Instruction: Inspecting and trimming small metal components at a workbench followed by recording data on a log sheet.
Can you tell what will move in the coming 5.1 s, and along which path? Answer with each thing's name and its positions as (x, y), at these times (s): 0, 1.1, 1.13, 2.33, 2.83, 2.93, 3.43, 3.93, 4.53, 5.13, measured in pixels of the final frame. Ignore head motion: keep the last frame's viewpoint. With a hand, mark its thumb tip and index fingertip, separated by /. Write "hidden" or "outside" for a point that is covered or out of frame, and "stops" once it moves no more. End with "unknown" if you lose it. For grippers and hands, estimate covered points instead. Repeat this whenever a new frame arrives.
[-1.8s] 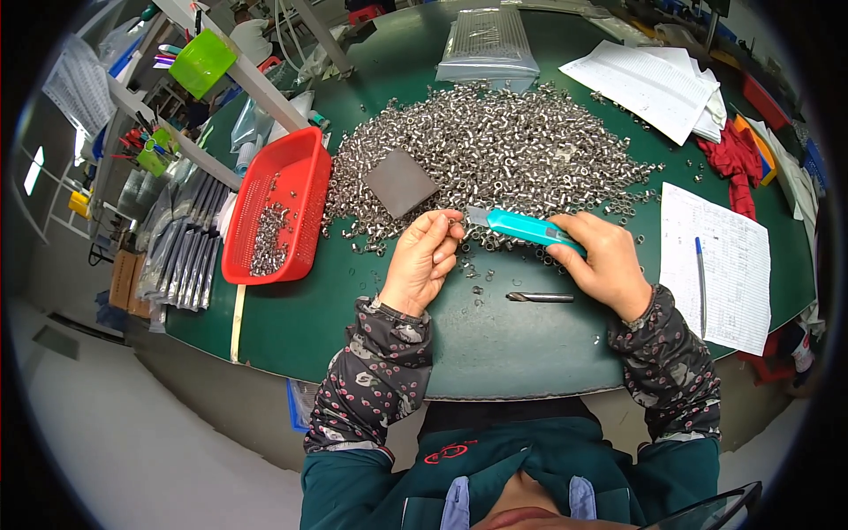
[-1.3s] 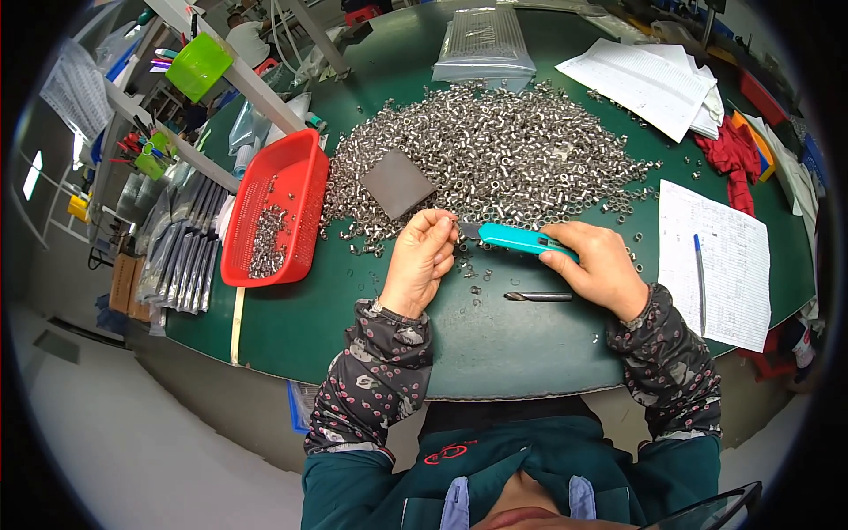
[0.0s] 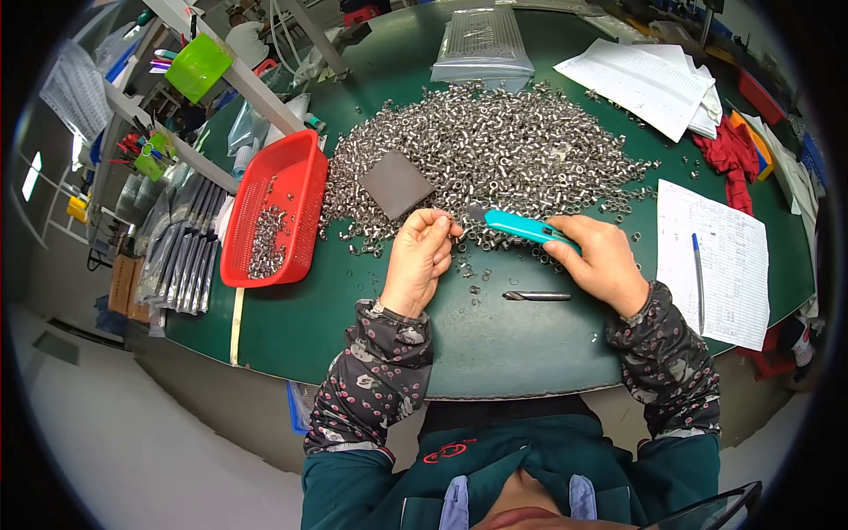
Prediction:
teal utility knife: (525, 228) (528, 204) (529, 204) (512, 241) (510, 242) (510, 241) (514, 240) (517, 243) (524, 240) (516, 238)
small metal ring: hidden hidden hidden (451, 223) (452, 227) (452, 227) (452, 228) (460, 240) (468, 248) (450, 221)
left hand: (441, 219)/(446, 219) (483, 254)/(478, 248) (484, 253)/(479, 247) (438, 216)/(449, 217) (441, 219)/(449, 224) (440, 218)/(448, 225) (443, 219)/(448, 230) (451, 232)/(455, 242) (464, 244)/(465, 252) (440, 219)/(445, 215)
right hand: (550, 245)/(550, 228) (557, 229)/(559, 210) (557, 229)/(559, 210) (543, 258)/(539, 241) (543, 258)/(542, 238) (542, 257)/(542, 235) (547, 257)/(547, 231) (558, 253)/(551, 221) (578, 239)/(557, 213) (546, 255)/(544, 234)

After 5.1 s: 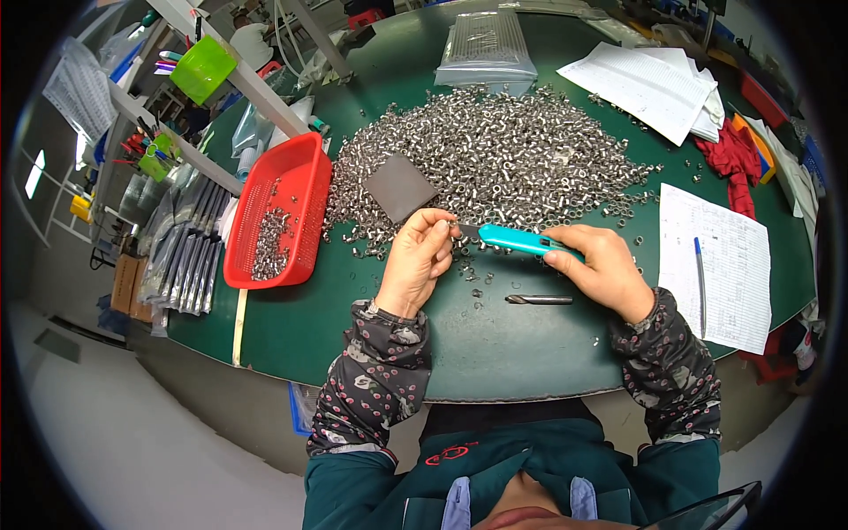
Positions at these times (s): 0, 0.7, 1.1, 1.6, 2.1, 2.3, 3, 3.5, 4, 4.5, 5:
teal utility knife: (518, 241) (514, 247) (513, 246) (516, 242) (517, 240) (517, 239) (547, 255) (533, 244) (530, 241) (527, 244) (525, 245)
left hand: (443, 223)/(448, 218) (444, 226)/(447, 218) (446, 225)/(450, 220) (444, 227)/(451, 222) (446, 229)/(454, 225) (447, 229)/(456, 226) (434, 217)/(450, 226) (443, 225)/(458, 216) (455, 232)/(464, 219) (461, 236)/(466, 221) (460, 236)/(459, 227)
right hand: (548, 259)/(546, 238) (540, 261)/(538, 251) (542, 261)/(539, 244) (548, 256)/(548, 233) (553, 257)/(554, 227) (554, 254)/(555, 224) (572, 263)/(575, 241) (563, 257)/(568, 237) (559, 258)/(564, 239) (556, 259)/(560, 245) (554, 261)/(564, 249)

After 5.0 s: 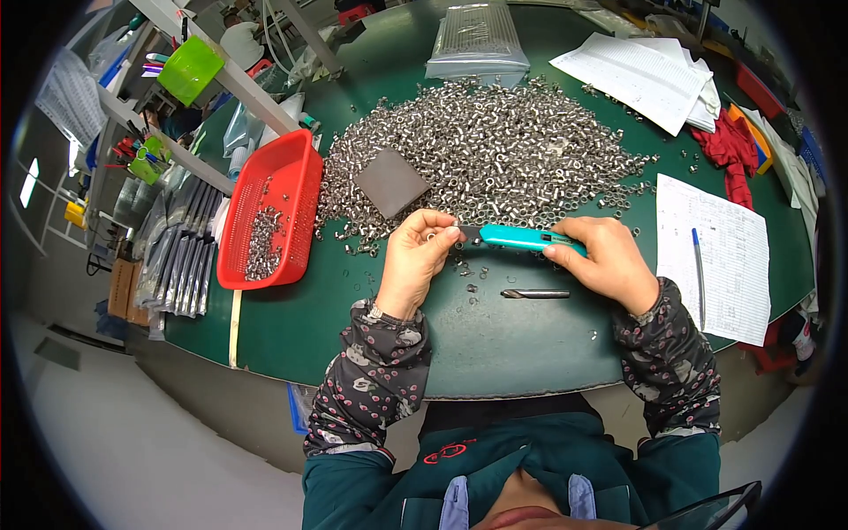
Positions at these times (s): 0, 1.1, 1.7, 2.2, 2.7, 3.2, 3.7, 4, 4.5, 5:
teal utility knife: (519, 238) (526, 208) (522, 225) (516, 239) (583, 135) (587, 125) (573, 133) (566, 135) (528, 210) (522, 231)
small metal ring: hidden hidden hidden hidden hidden hidden hidden (544, 249) (459, 216) (453, 211)
left hand: (454, 230)/(452, 221) (442, 224)/(444, 220) (443, 223)/(443, 212) (452, 233)/(447, 218) (445, 229)/(445, 224) (540, 272)/(538, 257) (542, 269)/(537, 260) (541, 252)/(536, 254) (447, 213)/(460, 212) (439, 209)/(450, 205)
right hand: (549, 254)/(560, 241) (554, 233)/(567, 214) (550, 244)/(558, 228) (544, 256)/(552, 245) (602, 173)/(600, 174) (605, 165)/(598, 165) (596, 173)/(591, 170) (590, 173)/(587, 172) (555, 232)/(559, 222) (548, 249)/(552, 239)

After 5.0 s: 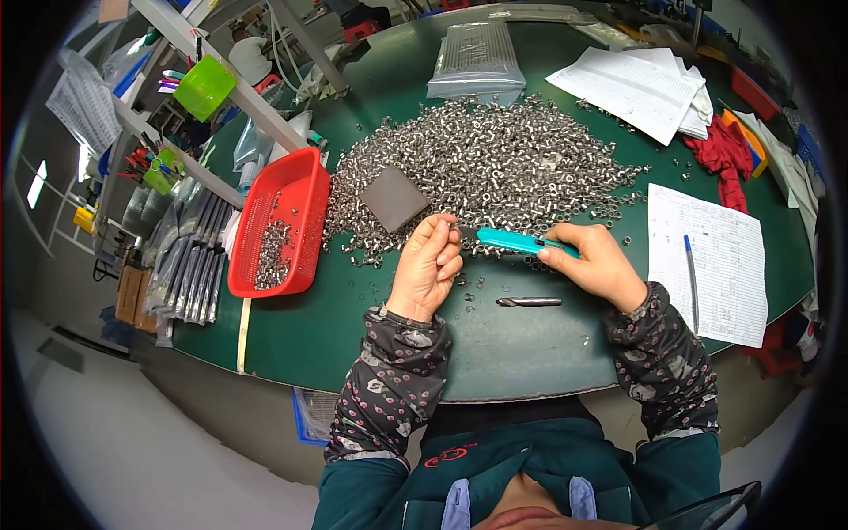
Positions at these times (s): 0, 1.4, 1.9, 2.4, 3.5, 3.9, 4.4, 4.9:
small metal ring: (452, 225) (455, 230) (454, 231) (455, 232) (468, 247) (474, 250) (449, 220) (453, 223)
left hand: (439, 223)/(450, 219) (442, 224)/(454, 226) (442, 223)/(453, 230) (443, 220)/(454, 233) (462, 240)/(461, 254) (468, 246)/(466, 261) (438, 221)/(447, 221) (442, 223)/(446, 218)
right hand: (541, 259)/(547, 250) (544, 256)/(553, 237) (544, 255)/(555, 237) (547, 256)/(556, 237) (561, 254)/(564, 228) (565, 247)/(564, 222) (553, 250)/(559, 227) (538, 256)/(545, 251)

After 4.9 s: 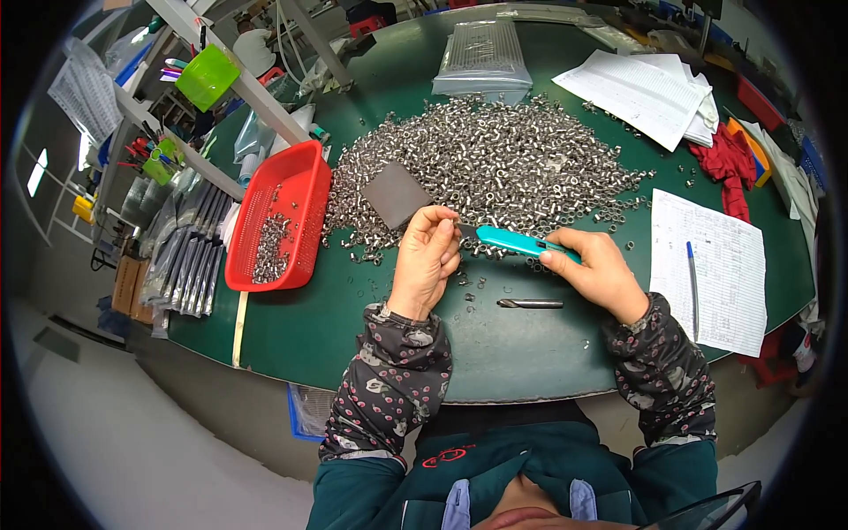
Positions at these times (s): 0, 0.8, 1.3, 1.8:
right hand: (541, 258)/(547, 253) (546, 257)/(552, 243) (551, 254)/(559, 236) (556, 248)/(563, 229)

